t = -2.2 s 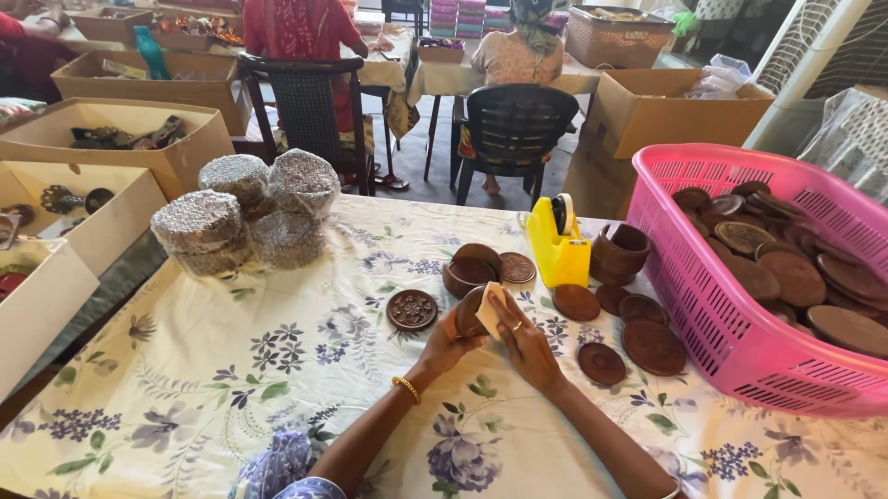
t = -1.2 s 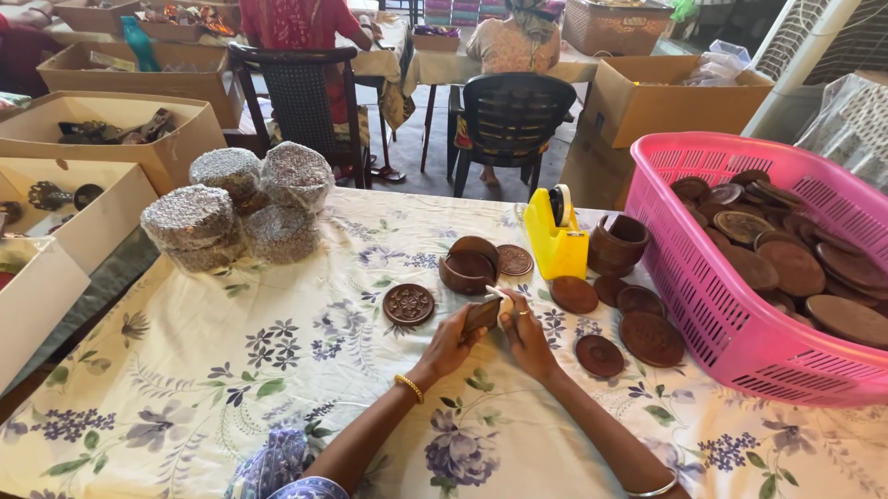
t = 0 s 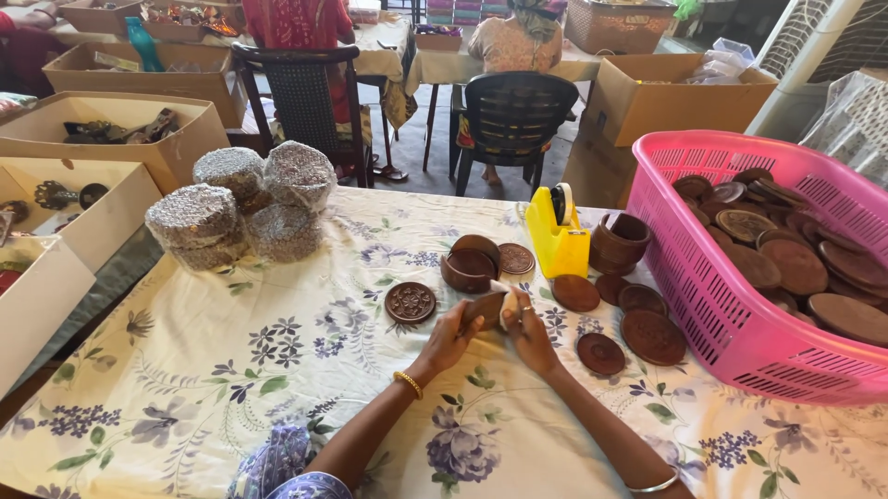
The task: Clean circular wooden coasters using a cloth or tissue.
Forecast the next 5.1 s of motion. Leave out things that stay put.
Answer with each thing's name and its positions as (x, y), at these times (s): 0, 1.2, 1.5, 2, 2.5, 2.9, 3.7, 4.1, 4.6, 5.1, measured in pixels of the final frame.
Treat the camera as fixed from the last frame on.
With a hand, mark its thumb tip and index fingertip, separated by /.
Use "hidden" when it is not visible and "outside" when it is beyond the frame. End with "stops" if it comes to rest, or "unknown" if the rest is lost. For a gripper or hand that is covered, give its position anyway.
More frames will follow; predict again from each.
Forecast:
round dark wooden coaster: (484, 309) (482, 318) (472, 330) (474, 324) (475, 317) (467, 300) (467, 320) (466, 329) (459, 282) (467, 296)
small beige cloth: (508, 301) (508, 300) (482, 307) (478, 315) (493, 300) (483, 282) (476, 297) (472, 296) (462, 293) (488, 293)
left hand: (481, 319)/(477, 313) (490, 330)/(485, 322) (487, 335)/(480, 334) (480, 334)/(479, 325) (492, 327)/(484, 313) (484, 309)/(483, 290) (483, 331)/(482, 321) (472, 315)/(477, 310) (432, 284)/(465, 291) (463, 285)/(474, 280)
right hand: (505, 312)/(508, 290) (502, 322)/(508, 284) (486, 327)/(482, 297) (489, 333)/(469, 309) (495, 321)/(497, 284) (480, 297)/(488, 268) (480, 317)/(469, 290) (478, 320)/(469, 294) (455, 331)/(446, 308) (491, 304)/(494, 283)

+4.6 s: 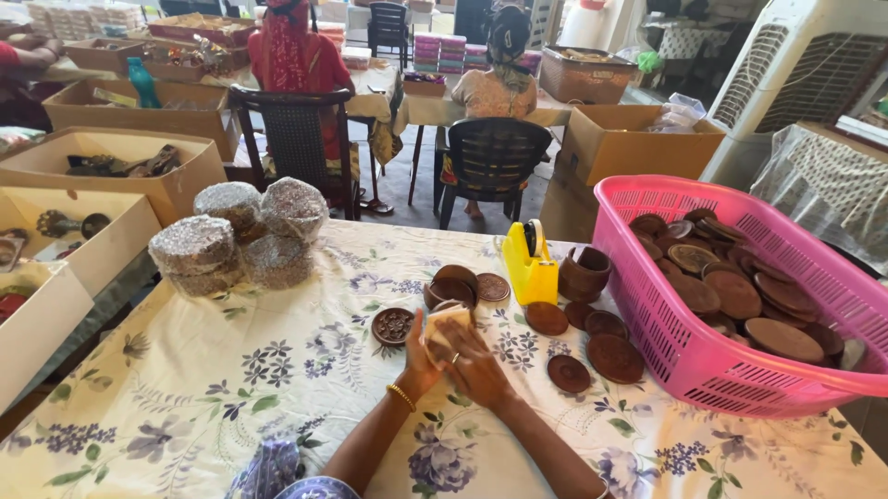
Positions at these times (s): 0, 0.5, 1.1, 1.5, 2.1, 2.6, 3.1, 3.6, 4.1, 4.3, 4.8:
small beige cloth: (447, 324) (471, 323) (451, 313) (455, 325) (472, 323) (466, 320) (449, 318) (440, 324) (448, 335) (458, 327) (439, 341)
left hand: (418, 316)/(450, 322) (448, 316)/(458, 311) (423, 316)/(452, 304) (418, 319)/(443, 308) (412, 320)/(445, 307) (407, 319)/(443, 306) (406, 321)/(450, 314) (399, 327)/(435, 314) (414, 324)/(449, 324) (414, 325)/(458, 326) (408, 322)/(447, 317)
right hand: (440, 361)/(432, 339) (474, 334)/(477, 314) (439, 330)/(438, 312) (450, 330)/(452, 315) (443, 345)/(435, 321) (438, 347)/(428, 322) (433, 346)/(428, 325) (430, 351)/(420, 334) (440, 352)/(436, 327) (437, 349)/(435, 320) (440, 356)/(435, 327)

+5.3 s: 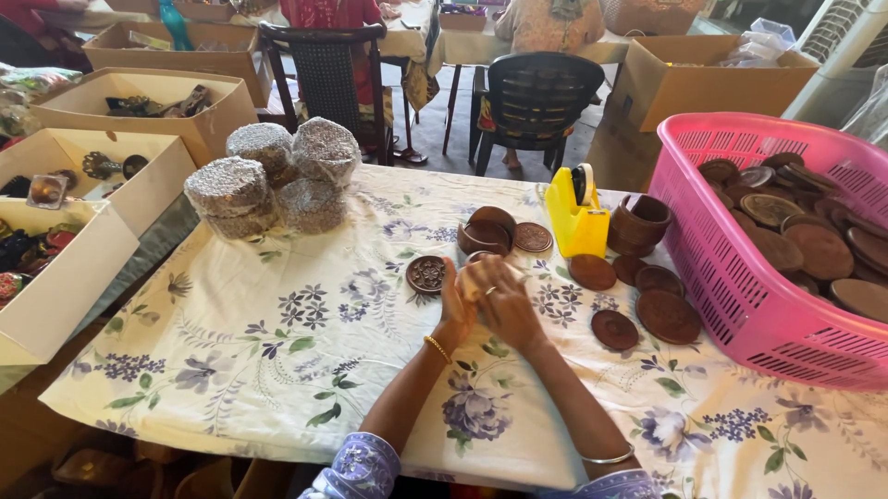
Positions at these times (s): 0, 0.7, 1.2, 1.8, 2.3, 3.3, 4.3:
round dark wooden coaster: (477, 262) hidden hidden hidden (488, 258) (507, 288) hidden
small beige cloth: (476, 280) (495, 267) (498, 265) (493, 265) (492, 263) (527, 255) (489, 270)
left hand: (442, 262)/(480, 261) (446, 261)/(467, 268) (451, 259)/(478, 260) (447, 260)/(465, 262) (439, 258)/(463, 261) (515, 309)/(514, 286) (484, 301)/(491, 299)
right hand: (477, 290)/(470, 262) (466, 294)/(459, 270) (467, 299)/(463, 280) (464, 294)/(460, 270) (462, 292)/(454, 277) (532, 263)/(525, 274) (474, 282)/(472, 269)

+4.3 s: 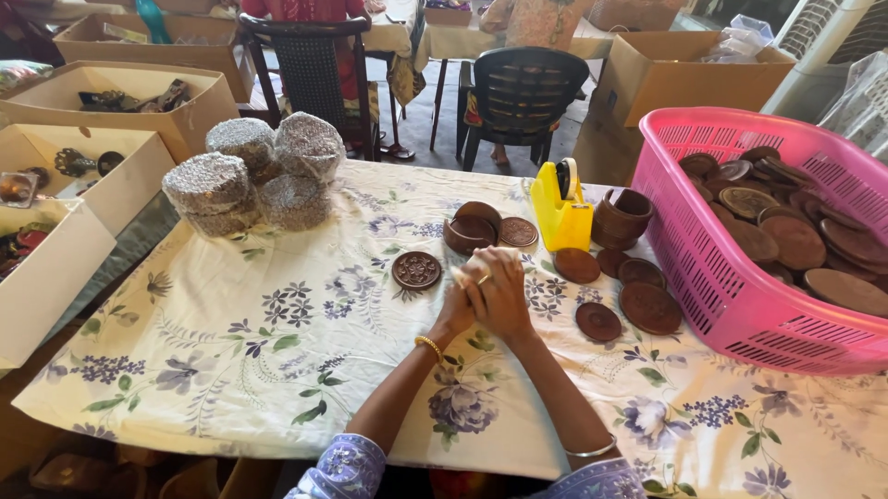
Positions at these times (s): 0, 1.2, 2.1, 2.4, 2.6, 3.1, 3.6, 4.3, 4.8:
round dark wooden coaster: hidden (489, 273) (485, 283) (476, 292) (489, 276) (484, 289) hidden hidden (475, 294)
small beige cloth: (483, 266) (511, 265) (502, 260) (485, 259) (509, 266) (497, 258) (479, 261) (481, 264) (488, 266)
left hand: (478, 297)/(484, 295) (499, 291)/(490, 269) (492, 292)/(487, 287) (493, 290)/(490, 287) (497, 292)/(493, 284) (493, 297)/(494, 287) (483, 293)/(486, 279) (480, 298)/(486, 293) (484, 299)/(487, 298)
right hand: (468, 279)/(466, 265) (511, 262)/(512, 255) (504, 265)/(502, 249) (484, 271)/(484, 250) (510, 269)/(512, 255) (502, 267)/(496, 251) (473, 287)/(464, 260) (475, 281)/(474, 256) (488, 279)/(489, 261)

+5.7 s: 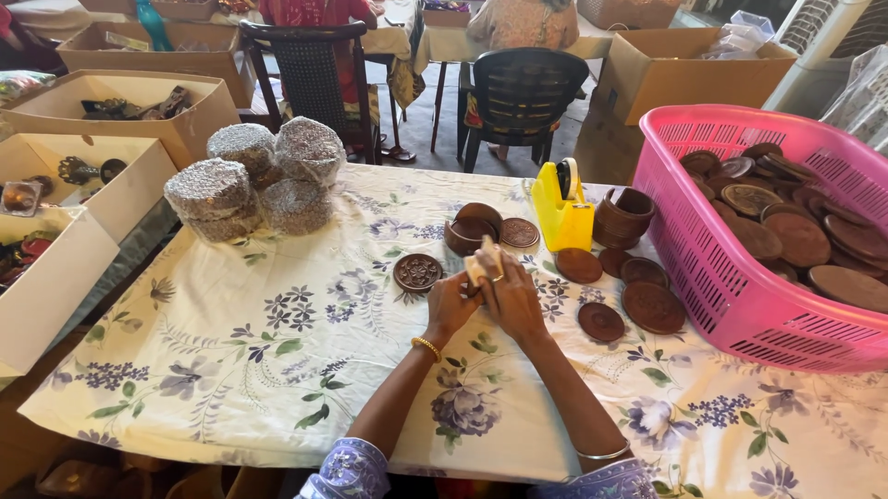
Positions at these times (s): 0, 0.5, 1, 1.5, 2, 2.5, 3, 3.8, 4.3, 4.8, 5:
round dark wooden coaster: (469, 288) (485, 280) (481, 285) (479, 282) (477, 279) (479, 279) (475, 279) (469, 279) (468, 289) (472, 282) (474, 279)
small beige cloth: (483, 262) (503, 268) (500, 259) (471, 260) (494, 259) (502, 272) (465, 268) (488, 263) (473, 262) (466, 266) (492, 259)
left hand: (488, 286)/(481, 281) (496, 292)/(476, 277) (493, 295)/(490, 279) (468, 288)/(464, 291) (483, 292)/(480, 272) (487, 294)/(471, 272) (472, 292)/(473, 285) (482, 288)/(478, 274) (479, 289)/(476, 276) (472, 294)/(472, 289) (486, 288)/(479, 275)
right hand: (483, 276)/(484, 250) (507, 266)/(507, 262) (502, 267)/(501, 249) (468, 280)/(463, 256) (495, 270)/(498, 246) (500, 272)/(504, 255) (466, 287)/(460, 259) (488, 273)/(488, 246) (477, 276)/(471, 252) (467, 286)/(459, 261) (493, 272)/(493, 247)

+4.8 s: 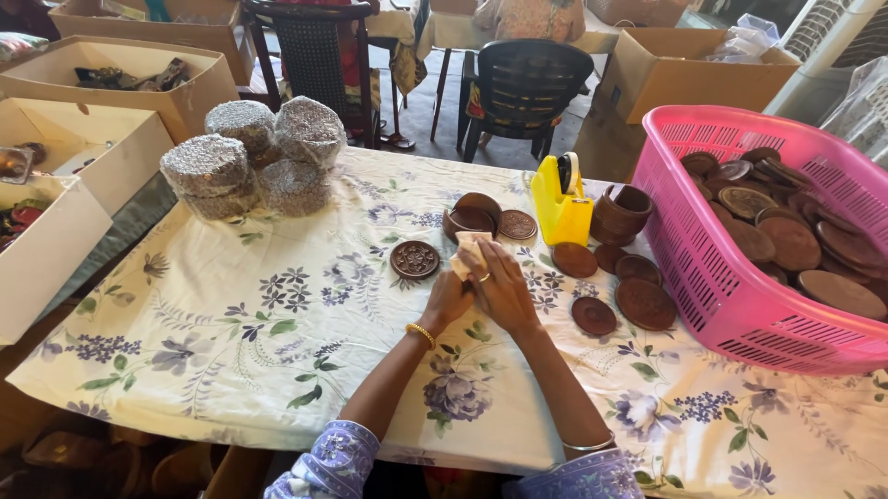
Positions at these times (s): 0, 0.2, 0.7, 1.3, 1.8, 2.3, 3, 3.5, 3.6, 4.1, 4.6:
round dark wooden coaster: (473, 271) (475, 268) (470, 275) (472, 275) (460, 256) (460, 265) (460, 277) (472, 270) (466, 271) stops
small beige cloth: (469, 254) (495, 248) (482, 247) (486, 247) (478, 252) (462, 259) (467, 252) (481, 246) (475, 250) stops
left hand: (471, 283)/(472, 278) (486, 277)/(480, 265) (482, 276)/(478, 270) (478, 285)/(477, 263) (457, 251)/(451, 233) (433, 252)/(471, 249) (444, 249)/(475, 251) (456, 252)/(480, 255) (449, 249)/(479, 255) (447, 250)/(472, 249) (443, 247)/(468, 247)
right hand: (470, 274)/(462, 248) (495, 261)/(496, 237) (482, 264)/(482, 241) (488, 263)/(493, 250) (481, 266)/(486, 248) (463, 279)/(459, 257) (457, 285)/(463, 253) (476, 274)/(485, 240) (468, 279)/(474, 244) (458, 290)/(479, 240) (465, 292)/(481, 240)

